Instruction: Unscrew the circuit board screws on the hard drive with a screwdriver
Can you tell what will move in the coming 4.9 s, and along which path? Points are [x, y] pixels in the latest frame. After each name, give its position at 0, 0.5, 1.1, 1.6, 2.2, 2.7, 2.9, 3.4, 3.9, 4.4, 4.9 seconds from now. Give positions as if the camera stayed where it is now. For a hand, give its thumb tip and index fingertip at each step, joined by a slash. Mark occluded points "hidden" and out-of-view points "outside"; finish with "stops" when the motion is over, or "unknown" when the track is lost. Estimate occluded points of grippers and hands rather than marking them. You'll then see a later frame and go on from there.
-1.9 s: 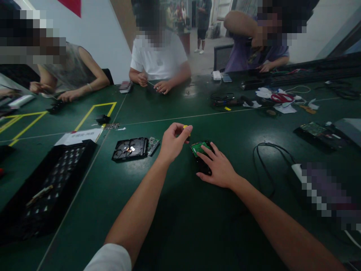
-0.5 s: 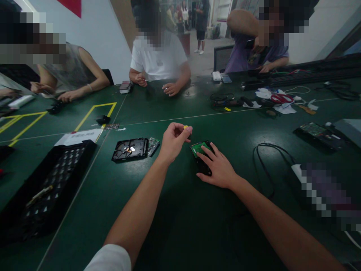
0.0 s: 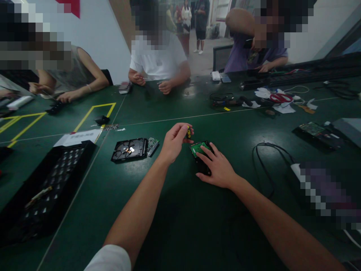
right hand: [198, 175]/[197, 153] [198, 174]/[197, 153] [198, 174]/[197, 153] [198, 174]/[197, 153] [198, 174]/[197, 153] [198, 174]/[197, 153] [197, 174]/[196, 153] [197, 175]/[197, 153] [203, 162]/[197, 153] [200, 166]/[196, 153] [200, 166]/[197, 153]

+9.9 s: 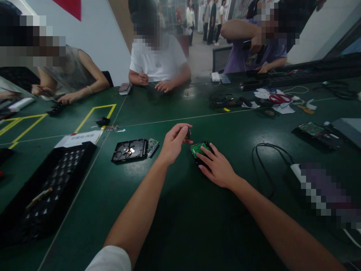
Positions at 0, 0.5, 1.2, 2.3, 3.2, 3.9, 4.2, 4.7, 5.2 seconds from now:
small black and yellow screwdriver: [188, 134] [185, 133] [191, 136] [191, 135] [189, 133] [187, 134] [187, 134] [189, 141] [197, 158]
black hard drive with green circuit board: [203, 157] [203, 157] [203, 157] hidden hidden [203, 157] [204, 157] [207, 168] [206, 186]
left hand: [188, 127]/[192, 127] [192, 130]/[190, 127] [198, 135]/[190, 132] [191, 129]/[195, 127] [191, 129]/[191, 128] [195, 134]/[193, 130] [193, 132]/[192, 129] [196, 139]/[195, 135] [203, 158]/[203, 151]

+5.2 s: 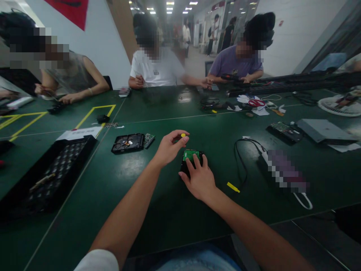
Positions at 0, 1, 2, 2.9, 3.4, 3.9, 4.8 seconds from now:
small black and yellow screwdriver: [184, 139] [185, 139] [191, 134] [192, 135] stops
left hand: [188, 138]/[189, 135] [187, 143]/[180, 132] [189, 175]/[191, 157] [192, 171]/[190, 157] stops
right hand: [180, 172]/[187, 158] [185, 143]/[181, 134] [191, 132]/[187, 129] [191, 131]/[189, 131] [193, 130]/[190, 130] [192, 132]/[189, 132] [191, 132]/[190, 129]

